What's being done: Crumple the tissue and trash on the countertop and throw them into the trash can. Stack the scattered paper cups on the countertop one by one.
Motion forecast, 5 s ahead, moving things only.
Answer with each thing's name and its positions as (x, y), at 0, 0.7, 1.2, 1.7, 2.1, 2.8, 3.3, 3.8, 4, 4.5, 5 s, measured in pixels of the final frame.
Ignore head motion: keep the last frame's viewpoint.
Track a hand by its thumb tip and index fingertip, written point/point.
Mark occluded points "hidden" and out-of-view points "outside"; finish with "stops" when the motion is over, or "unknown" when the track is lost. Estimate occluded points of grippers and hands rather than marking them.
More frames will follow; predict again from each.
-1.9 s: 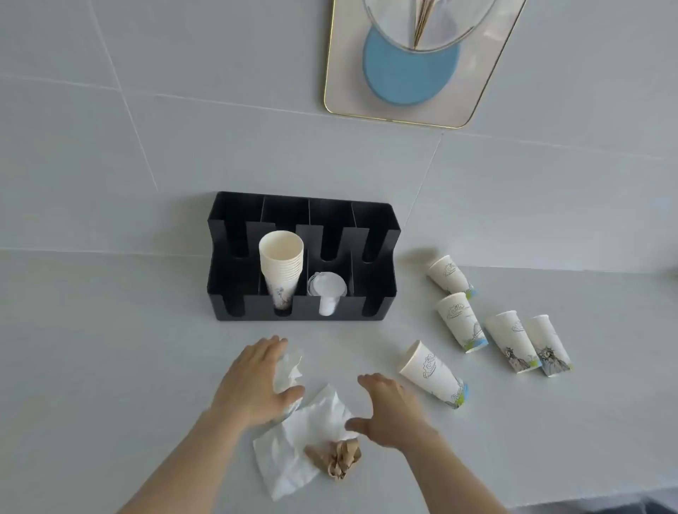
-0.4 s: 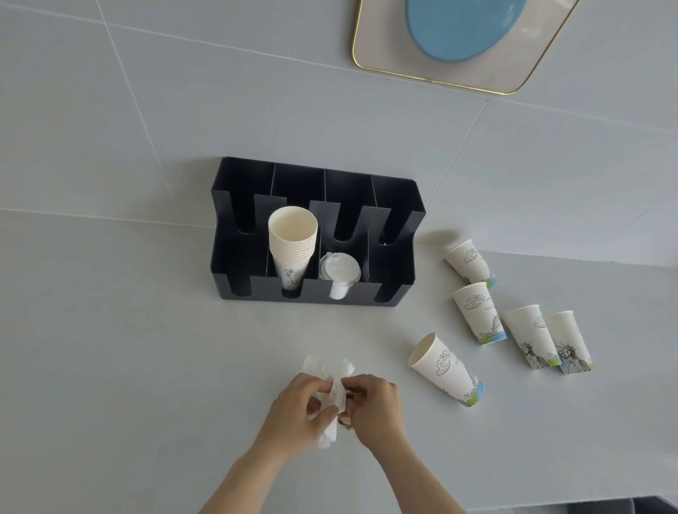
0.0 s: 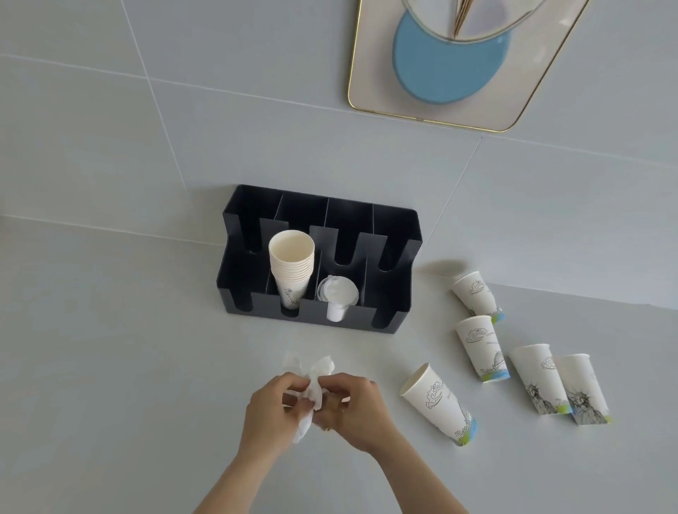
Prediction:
crumpled white tissue and brown paper trash: (310, 392) (246, 435) outside outside outside outside outside outside outside hidden hidden
left hand: (308, 405)/(314, 395) (254, 450)/(260, 437) outside outside outside outside outside outside outside (116, 426)/(93, 385) (358, 347)/(346, 309)
right hand: (317, 417)/(309, 400) (266, 453)/(259, 449) outside outside outside outside outside outside outside (171, 428)/(180, 379) (403, 364)/(413, 332)

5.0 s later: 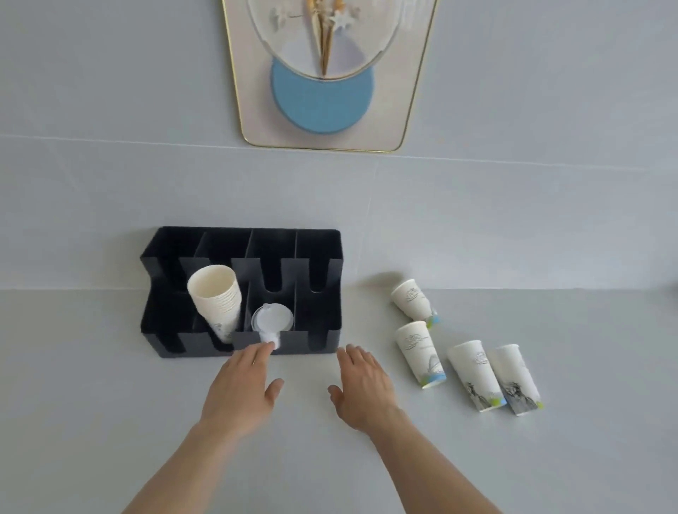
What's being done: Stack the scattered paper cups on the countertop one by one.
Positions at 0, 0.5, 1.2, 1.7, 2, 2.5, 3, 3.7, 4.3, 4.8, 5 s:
white printed paper cup: (372, 408) (372, 408) (384, 423) (368, 375) (371, 379) (371, 388) (371, 380) (370, 374) (374, 372) (372, 380) (371, 386)
white printed paper cup: (421, 354) (421, 354) (420, 340) (407, 358) (410, 330) (367, 356) (370, 372) (367, 374) (371, 372) (368, 379) hidden
white printed paper cup: (477, 375) (477, 375) (477, 375) (477, 375) (477, 375) (477, 375) (477, 375) (475, 369) (450, 369) (386, 341) (373, 361)
left hand: (281, 373)/(269, 336) (370, 382)/(346, 350) (378, 386)/(336, 393) (382, 386)/(354, 339) (385, 398)/(355, 345) (388, 394)/(361, 352) (386, 395)/(354, 345) (384, 400)/(358, 349) (394, 396)/(362, 343) (391, 400)/(369, 346) (389, 400)/(360, 344)
right hand: (330, 383)/(340, 350) (418, 372)/(425, 352) (415, 355)/(432, 339) (407, 377)/(431, 341) (410, 354)/(435, 314) (382, 378)/(392, 343) (376, 383)/(388, 342) (466, 363)/(485, 338) (441, 364)/(457, 334) (387, 360)/(394, 301) (380, 376)/(381, 326)

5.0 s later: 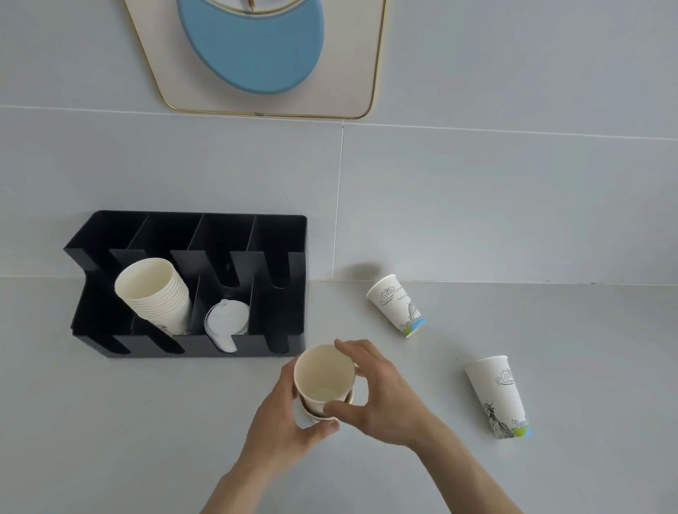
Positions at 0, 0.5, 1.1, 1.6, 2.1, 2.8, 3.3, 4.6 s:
white printed paper cup: (322, 409) (325, 396) (326, 392) (327, 394) (322, 411) (326, 394) (327, 390) (323, 401)
white printed paper cup: (498, 396) (498, 396) (468, 404) (409, 340) (334, 384) (325, 379) (325, 362) (316, 388)
white printed paper cup: (395, 305) (395, 305) (395, 305) (395, 305) (395, 305) (395, 305) (396, 292) (327, 336)
right hand: (325, 404)/(336, 338) (337, 398)/(339, 352) (435, 384)/(466, 355) (384, 347)/(412, 292) (323, 410)/(340, 333) (344, 382)/(345, 349) (402, 316)/(419, 295) (330, 389)/(344, 340)

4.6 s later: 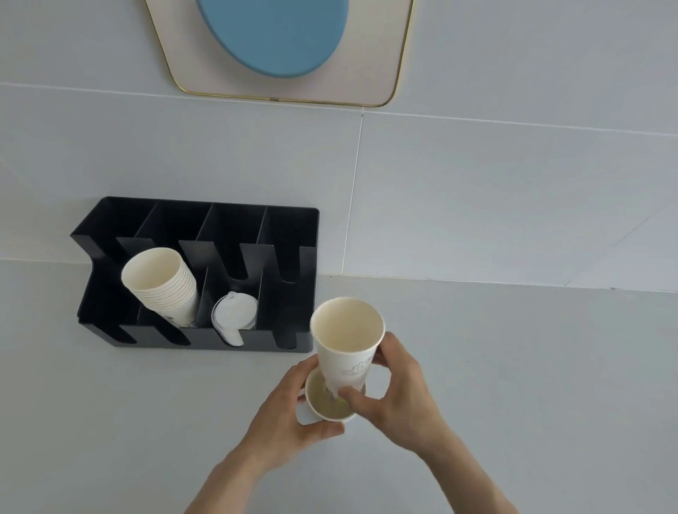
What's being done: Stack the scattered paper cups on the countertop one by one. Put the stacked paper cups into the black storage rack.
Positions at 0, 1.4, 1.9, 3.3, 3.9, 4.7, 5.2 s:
white printed paper cup: (332, 403) (334, 408) (333, 408) (223, 326) (72, 254) (117, 272) (132, 282)
white printed paper cup: (346, 344) (336, 391) (337, 395) (145, 302) outside (20, 227) (37, 240)
left hand: (347, 430)/(326, 356) (330, 403)/(311, 353) (299, 379)/(305, 385) (188, 273)/(200, 283) (28, 184)/(44, 199) (91, 228)/(96, 237) (111, 251)/(118, 257)
right hand: (340, 391)/(356, 341) (359, 381)/(366, 346) (368, 393)/(377, 400) (263, 283)/(241, 292) (104, 190)/(103, 200) (154, 238)/(152, 240) (170, 260)/(142, 263)

